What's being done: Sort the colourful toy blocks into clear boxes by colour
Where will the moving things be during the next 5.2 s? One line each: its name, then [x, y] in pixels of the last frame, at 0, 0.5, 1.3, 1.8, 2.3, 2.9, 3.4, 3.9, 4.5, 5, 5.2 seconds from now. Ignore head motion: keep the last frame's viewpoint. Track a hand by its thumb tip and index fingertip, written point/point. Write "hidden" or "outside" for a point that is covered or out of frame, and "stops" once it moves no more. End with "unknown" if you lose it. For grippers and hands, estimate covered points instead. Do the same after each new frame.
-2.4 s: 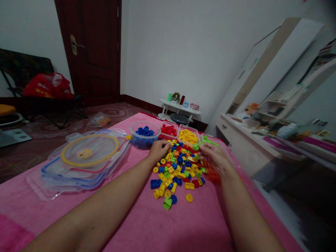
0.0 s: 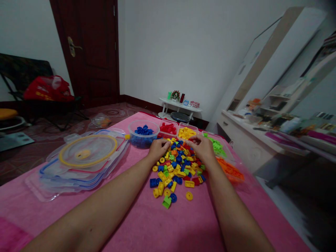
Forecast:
right hand: [186, 141]/[189, 141] [190, 150]/[185, 145] [173, 139]/[174, 139] [179, 134]/[177, 133] [186, 152]/[180, 150] [184, 163]/[185, 159] [194, 144]/[193, 138] [174, 162]/[173, 152] [176, 153]/[175, 146] [214, 150]/[220, 150] [210, 153]/[210, 150]

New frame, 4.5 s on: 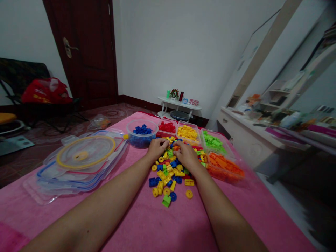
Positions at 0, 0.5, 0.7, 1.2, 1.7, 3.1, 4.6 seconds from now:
small yellow block: hidden hidden hidden [189, 149] [196, 134] [195, 134] hidden
right hand: [175, 152]/[174, 145] [214, 147]/[219, 147] [210, 151]/[209, 147] [191, 155]/[188, 153] [196, 136]/[197, 129] [194, 136]/[194, 132] [171, 157]/[171, 155]

